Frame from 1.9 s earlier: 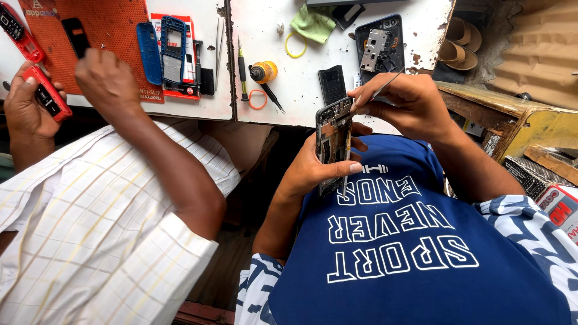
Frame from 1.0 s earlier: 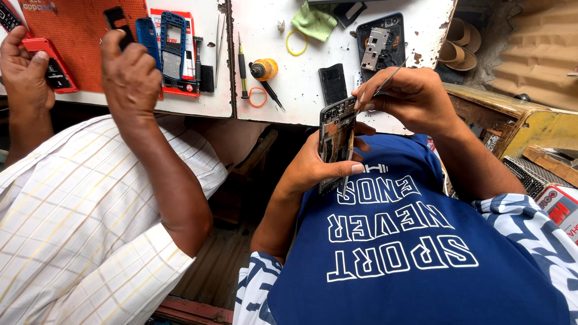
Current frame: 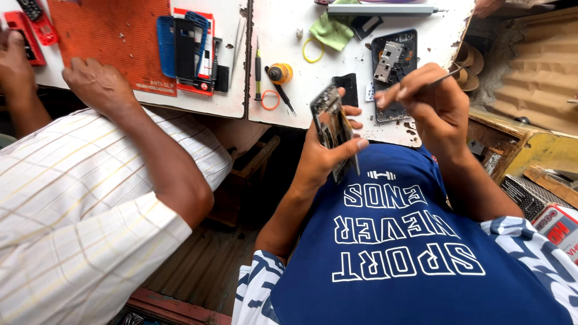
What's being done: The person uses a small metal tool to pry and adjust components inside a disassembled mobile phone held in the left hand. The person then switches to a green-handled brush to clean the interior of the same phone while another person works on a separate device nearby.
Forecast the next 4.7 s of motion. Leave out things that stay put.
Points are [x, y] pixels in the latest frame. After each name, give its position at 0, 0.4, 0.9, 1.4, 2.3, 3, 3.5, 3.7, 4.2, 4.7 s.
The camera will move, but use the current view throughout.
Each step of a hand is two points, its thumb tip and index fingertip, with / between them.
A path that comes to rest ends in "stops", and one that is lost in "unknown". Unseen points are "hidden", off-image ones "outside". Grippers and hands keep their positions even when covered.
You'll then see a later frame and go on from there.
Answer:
disassembled smartphone: [332, 131] [322, 121] [322, 122] [320, 119] [316, 117] [307, 132] [307, 144] [301, 148] [291, 171] [297, 194]
metal tweezers: [435, 81] hidden hidden hidden hidden [409, 76] [333, 59] [318, 57] [327, 64] hidden
left hand: [364, 144]/[342, 92] [352, 124]/[321, 82] [290, 110]/[321, 78] [296, 104]/[312, 77] [285, 105]/[308, 72] [283, 115]/[302, 91] [281, 127]/[303, 103] [277, 131]/[295, 108] [268, 153]/[285, 131] [271, 186]/[277, 164]
right hand: [406, 102]/[407, 98] [353, 142]/[353, 116] [352, 143]/[352, 121] [354, 135]/[355, 112] [365, 128]/[367, 107] [408, 87]/[399, 73] [342, 59]/[340, 51] [340, 54]/[338, 48] [323, 135]/[319, 129] [307, 151]/[303, 148]

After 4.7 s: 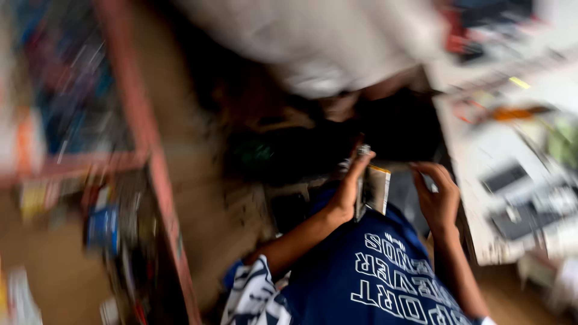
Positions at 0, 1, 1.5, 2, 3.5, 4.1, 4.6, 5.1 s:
disassembled smartphone: [363, 185] [340, 208] [360, 207] [365, 198] [353, 183] [374, 169] [393, 167] [409, 168]
green-handled brush: hidden [201, 225] [201, 225] [234, 247] [401, 233] [379, 206] [393, 201] [408, 201]
left hand: [362, 160]/[372, 153] [326, 181]/[348, 171] [355, 184]/[374, 173] [358, 168]/[376, 159] [330, 164]/[355, 145] [368, 142]/[401, 143] [391, 140]/[421, 140] [409, 138]/[437, 141]
right hand: [416, 170]/[416, 165] [341, 192]/[337, 175] [272, 239]/[258, 221] [257, 249]/[237, 244] [387, 220]/[391, 214] [375, 197]/[392, 196] [391, 195]/[408, 194] [411, 195]/[430, 192]

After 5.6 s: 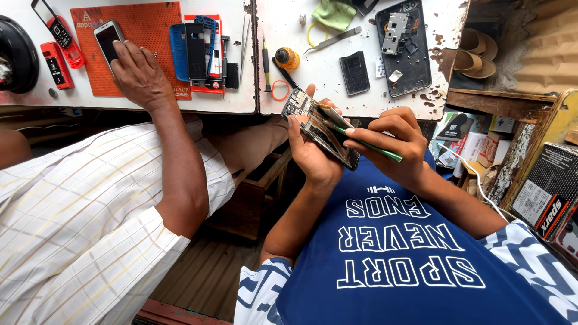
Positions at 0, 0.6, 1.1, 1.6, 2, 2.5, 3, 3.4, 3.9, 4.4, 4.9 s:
green-handled brush: [361, 141] [361, 145] [361, 146] [362, 147] [364, 148] [366, 150] [366, 153] [368, 155] [368, 157] [373, 161] [365, 146]
left hand: [287, 118]/[310, 87] [281, 120]/[306, 87] [279, 119]/[307, 86] [277, 116]/[307, 84] [277, 115]/[309, 85] [278, 113]/[312, 84] [279, 113]/[313, 85] [278, 111]/[313, 85] [281, 109]/[316, 84] [278, 109]/[314, 83] [290, 109]/[320, 83]
right hand: [347, 145]/[351, 130] [346, 150]/[348, 135] [347, 151]/[349, 136] [349, 152]/[351, 137] [351, 153]/[352, 138] [352, 153]/[354, 140] [353, 156]/[355, 143] [354, 158]/[356, 146] [356, 161]/[356, 149] [357, 161]/[360, 151] [348, 142]/[351, 131]

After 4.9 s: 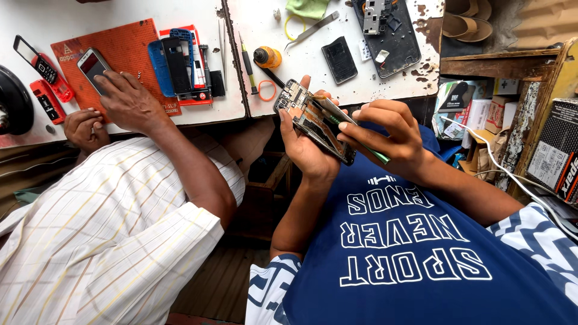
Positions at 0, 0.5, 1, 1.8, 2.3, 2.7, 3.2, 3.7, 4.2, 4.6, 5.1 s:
disassembled smartphone: [314, 122] [315, 123] [313, 122] [311, 121] [311, 122] [309, 121] [306, 122] [306, 121] stops
green-handled brush: [359, 139] [354, 133] [356, 134] [357, 137] [358, 139] [358, 140] [359, 143] [363, 146] [366, 153] [363, 151] [361, 149]
left hand: [277, 113]/[304, 79] [278, 114]/[305, 81] [274, 113]/[303, 80] [273, 113]/[302, 80] [273, 112]/[301, 80] [272, 113]/[300, 80] [270, 115]/[298, 80] [267, 114]/[298, 80] [264, 109]/[299, 78] [265, 104]/[301, 77] [267, 104]/[301, 76]
right hand: [341, 136]/[341, 126] [341, 136]/[339, 125] [341, 139]/[340, 126] [342, 142]/[342, 128] [344, 142]/[343, 130] [344, 145]/[344, 132] [345, 149]/[344, 135] [347, 151]/[347, 138] [350, 156]/[350, 146] [351, 152]/[349, 141] [350, 151]/[349, 140]

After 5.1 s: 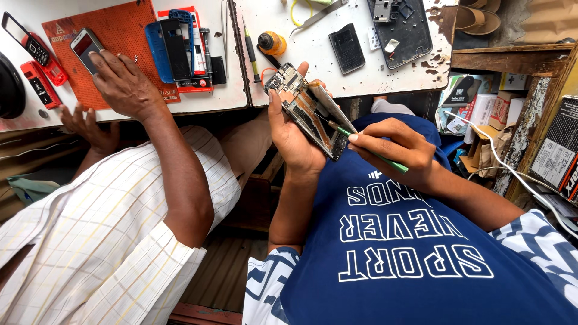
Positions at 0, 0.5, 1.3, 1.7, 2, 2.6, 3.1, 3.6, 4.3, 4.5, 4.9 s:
disassembled smartphone: [305, 111] [305, 111] [302, 111] [306, 112] [310, 117] [315, 117] [314, 117] [312, 116] [314, 118] stops
green-handled brush: [365, 145] [365, 144] [369, 148] [374, 157] [382, 154] [380, 151] [380, 151] [373, 158] [367, 158] stops
left hand: [268, 95]/[304, 65] [267, 96]/[302, 67] [262, 97]/[280, 65] [255, 113]/[291, 66] [261, 129]/[288, 70] [277, 130]/[291, 72] [274, 129]/[290, 72] [274, 132]/[286, 74] [280, 133]/[288, 75] stops
right hand: [353, 147]/[353, 136] [352, 147]/[352, 134] [355, 149]/[355, 137] [358, 150]/[360, 138] [363, 148]/[366, 134] [361, 149]/[365, 132] [362, 148]/[364, 134] [357, 151]/[358, 140] stops

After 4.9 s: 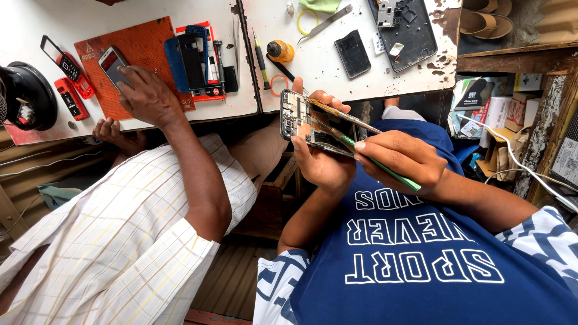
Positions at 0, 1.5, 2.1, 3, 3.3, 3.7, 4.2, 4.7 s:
green-handled brush: [371, 157] [371, 165] [375, 168] [372, 170] stops
left hand: [289, 139]/[298, 85] [295, 139]/[294, 86] [288, 135]/[296, 85] [293, 138]/[294, 89] [290, 140]/[290, 92] [288, 143]/[297, 96] [290, 142]/[290, 96] [294, 140]/[291, 94]
right hand: [358, 156]/[360, 142] [360, 160]/[361, 150] [363, 166]/[362, 154] [360, 164]/[361, 154] stops

